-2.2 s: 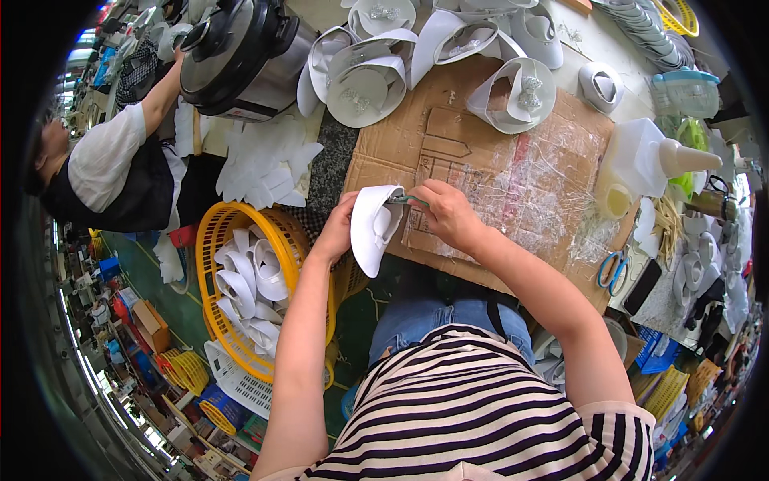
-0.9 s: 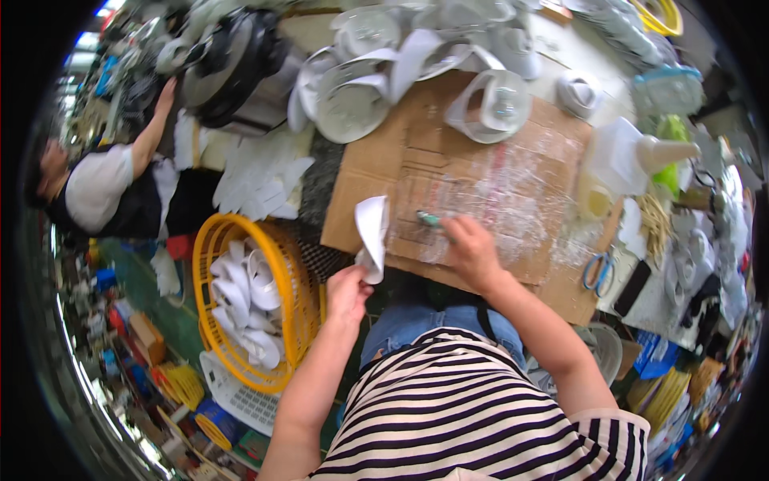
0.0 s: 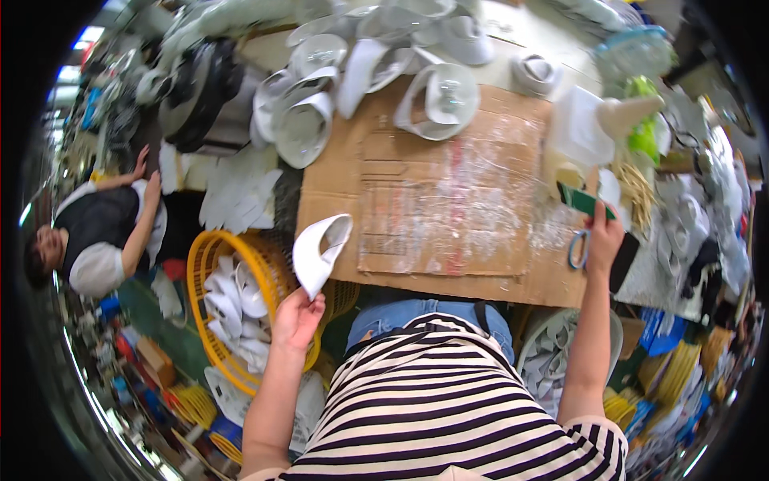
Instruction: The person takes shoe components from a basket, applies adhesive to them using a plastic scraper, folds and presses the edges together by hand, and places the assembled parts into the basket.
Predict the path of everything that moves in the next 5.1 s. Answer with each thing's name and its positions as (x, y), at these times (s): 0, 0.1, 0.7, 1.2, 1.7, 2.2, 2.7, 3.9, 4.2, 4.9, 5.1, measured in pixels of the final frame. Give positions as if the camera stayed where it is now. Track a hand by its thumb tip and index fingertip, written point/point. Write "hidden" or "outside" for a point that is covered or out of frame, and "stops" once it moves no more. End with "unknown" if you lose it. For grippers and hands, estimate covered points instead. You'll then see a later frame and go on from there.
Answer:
green plastic scraper brush: (583, 201) (572, 209) (504, 194) (451, 181) (355, 194) (356, 218) (329, 248) (338, 231) (340, 231) (394, 208) (373, 204)
white shoe upper: (320, 253) (315, 252) (265, 199) (299, 219) (339, 216) (337, 217) (333, 218) (332, 210) (325, 207) (352, 215) (353, 218)
left hand: (304, 287)/(312, 284) (299, 286)/(307, 279) (250, 222)/(254, 222) (280, 235)/(272, 228) (329, 240)/(320, 232) (319, 238)/(310, 232) (312, 242)/(304, 229) (312, 229)/(307, 214) (306, 225)/(300, 209) (341, 250)/(340, 241) (345, 253)/(344, 244)
right hand: (600, 203)/(592, 205) (593, 207)/(586, 214) (532, 185)/(525, 192) (480, 169)/(472, 175) (360, 198)/(358, 192) (362, 219)/(361, 215) (358, 256)/(342, 246) (351, 238)/(344, 232) (352, 230)/(350, 225) (406, 205)/(403, 203) (385, 206)/(381, 199)

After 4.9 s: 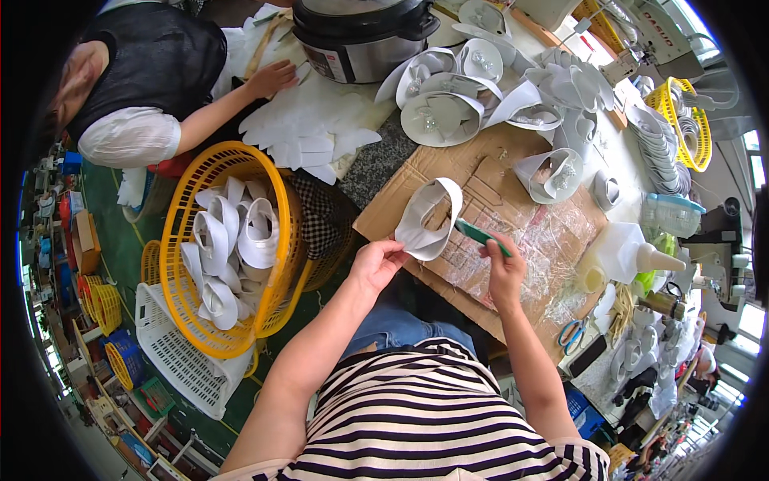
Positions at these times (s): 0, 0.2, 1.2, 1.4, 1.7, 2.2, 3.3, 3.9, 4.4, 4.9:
green plastic scraper brush: (481, 237) (462, 222) (488, 223) (491, 221) (493, 220) (499, 227) (549, 310) (524, 309) stops
white shoe upper: (429, 219) (427, 221) (370, 225) (221, 243) (170, 279) (192, 269) hidden hidden (190, 275) (190, 275)
white shoe upper: (441, 118) (441, 118) (441, 118) (441, 118) (441, 118) (441, 118) (392, 149) (442, 208) (459, 240) (420, 239)
left hand: (401, 244)/(400, 235) (403, 249)/(403, 239) (376, 230)/(371, 215) (234, 268)/(221, 257) (199, 296)/(193, 286) (220, 291)/(211, 288) (373, 149)/(382, 143) (417, 211)/(428, 217) (443, 251)/(453, 239) (402, 252)/(412, 234)
right hand: (494, 241)/(489, 236) (474, 231)/(471, 222) (505, 231)/(500, 222) (509, 229)/(503, 221) (509, 223)/(505, 216) (512, 235)/(509, 230) (557, 320)/(559, 313) (542, 320)/(552, 319) (667, 477)/outside unknown

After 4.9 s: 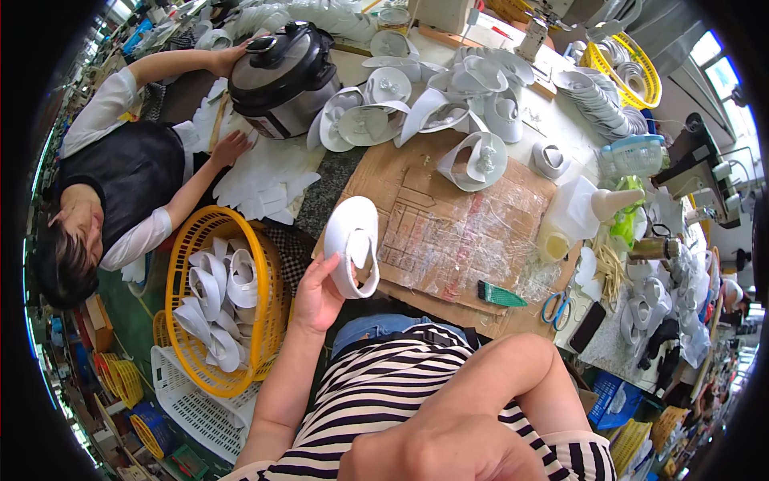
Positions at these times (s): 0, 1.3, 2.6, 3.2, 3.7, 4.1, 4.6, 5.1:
green plastic scraper brush: (500, 295) (500, 295) (500, 295) (500, 295) (507, 293) (508, 288) (530, 260) (567, 268)
white shoe upper: (352, 245) (325, 247) hidden (327, 242) (361, 242) (380, 248) (388, 239) (434, 244)
left hand: (334, 257)/(344, 243) (310, 256)/(320, 246) unknown
right hand: outside outside outside (473, 245)/(476, 264) (524, 304)/(535, 296) (522, 287)/(522, 286) (547, 257)/(543, 251) (572, 270)/(573, 267)

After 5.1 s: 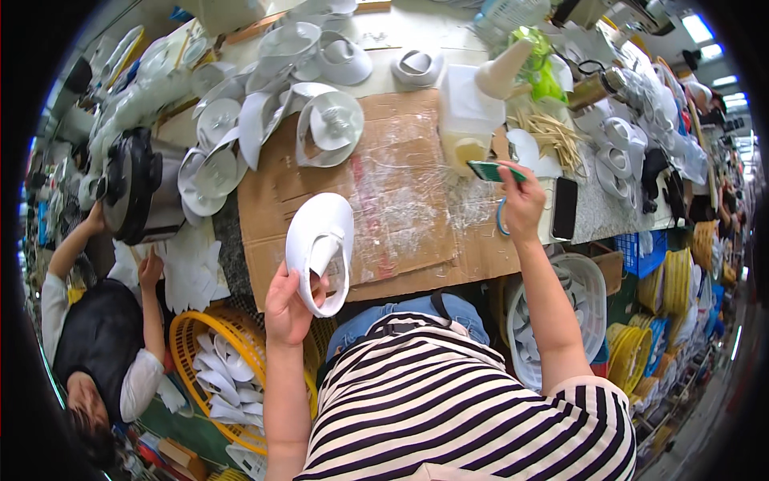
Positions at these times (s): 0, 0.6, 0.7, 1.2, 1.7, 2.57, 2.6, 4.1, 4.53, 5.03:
green plastic scraper brush: (495, 172) (441, 189) (436, 178) (363, 203) (337, 276) (274, 274) (265, 277) (455, 177) (349, 174) (242, 323)
white shoe upper: (320, 251) (354, 233) (358, 234) (341, 236) (311, 226) (300, 219) (295, 220) (350, 210) (319, 226) (286, 237)
left hand: (291, 271)/(307, 250) (324, 250)/(333, 226) (332, 249)/(339, 224) (323, 250)/(335, 229) (275, 235)/(302, 208) (292, 236)/(294, 206) (289, 235)/(293, 205) (303, 231)/(332, 202) (273, 253)/(296, 221) (257, 261)/(267, 238)
right hand: (502, 171)/(503, 165) (452, 181)/(440, 187) (435, 182)/(422, 184) (384, 209)/(375, 195) (390, 282)/(362, 276) (365, 256)/(342, 234) (366, 257)/(338, 234) (440, 193)/(435, 182) (424, 179)/(416, 172) (391, 187)/(384, 195)

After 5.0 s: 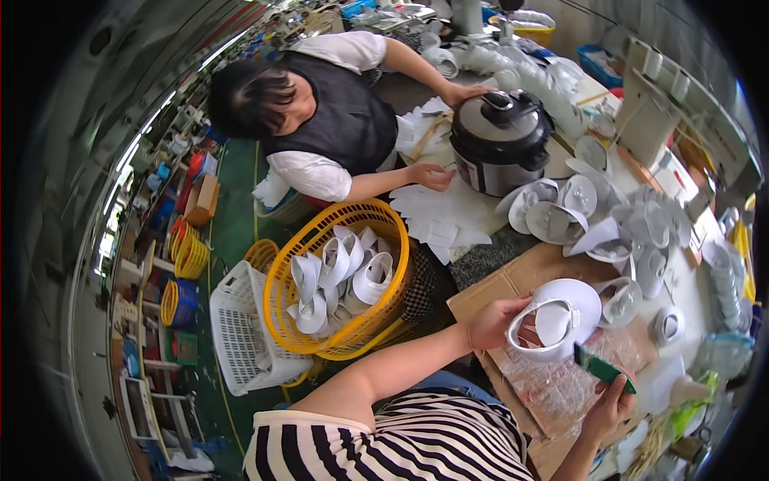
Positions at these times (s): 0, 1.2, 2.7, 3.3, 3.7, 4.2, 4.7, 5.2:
green plastic scraper brush: (602, 368) (635, 425) (521, 308) (512, 321) (534, 336) (631, 421) (585, 389) (548, 348)
white shoe upper: (555, 319) (502, 264) (477, 313) (479, 320) (486, 309) (532, 314) (551, 336) (543, 332)
left hand: (526, 301)/(545, 301) (483, 286)/(488, 278) (467, 317)/(478, 308) (460, 341)/(461, 346) (466, 313)/(463, 306) (510, 305)/(513, 290) (533, 331)/(541, 320) (523, 326)/(527, 315)
right hand: (618, 374)/(609, 372) (638, 431)/(634, 430) (520, 313)/(522, 308) (519, 325)/(520, 322) (535, 346)/(537, 337) (635, 427)/(633, 426) (598, 395)/(591, 397) (551, 350)/(551, 349)

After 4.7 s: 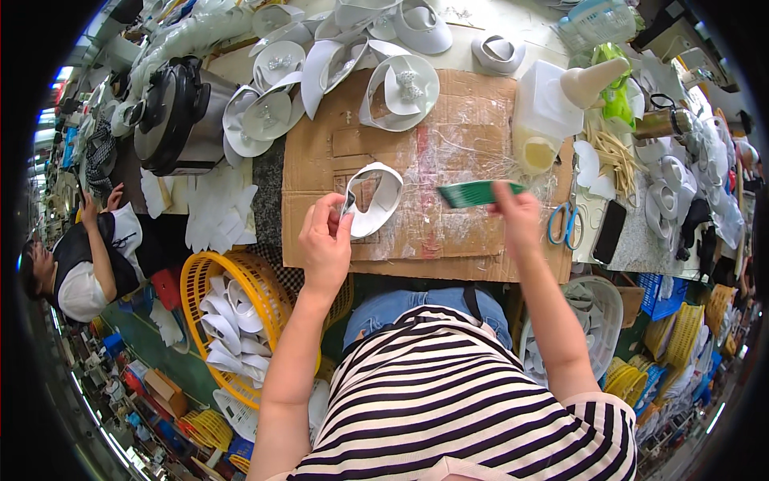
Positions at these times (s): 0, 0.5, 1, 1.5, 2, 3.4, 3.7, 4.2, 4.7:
green plastic scraper brush: (476, 194) (389, 207) (388, 193) (363, 234) (391, 204) (405, 220) (471, 217) (363, 242) (324, 227)
white shoe upper: (373, 200) (365, 202) (357, 195) (364, 199) (379, 203) (387, 215) (393, 220) (336, 195) (228, 288)
left hand: (350, 217)/(344, 201) (342, 220)/(333, 210) (319, 211)/(313, 198) (323, 213)/(320, 195) (335, 213)/(334, 196) (363, 235)/(359, 226) (354, 241)/(350, 225) (320, 223)/(310, 205) (230, 315)/(221, 310)
right hand: (496, 185)/(491, 192) (393, 206)/(394, 204) (399, 194)/(400, 186) (385, 249)/(376, 237) (406, 206)/(403, 196) (426, 227)/(415, 214) (480, 214)/(472, 213) (390, 239)/(374, 231) (335, 215)/(337, 215)

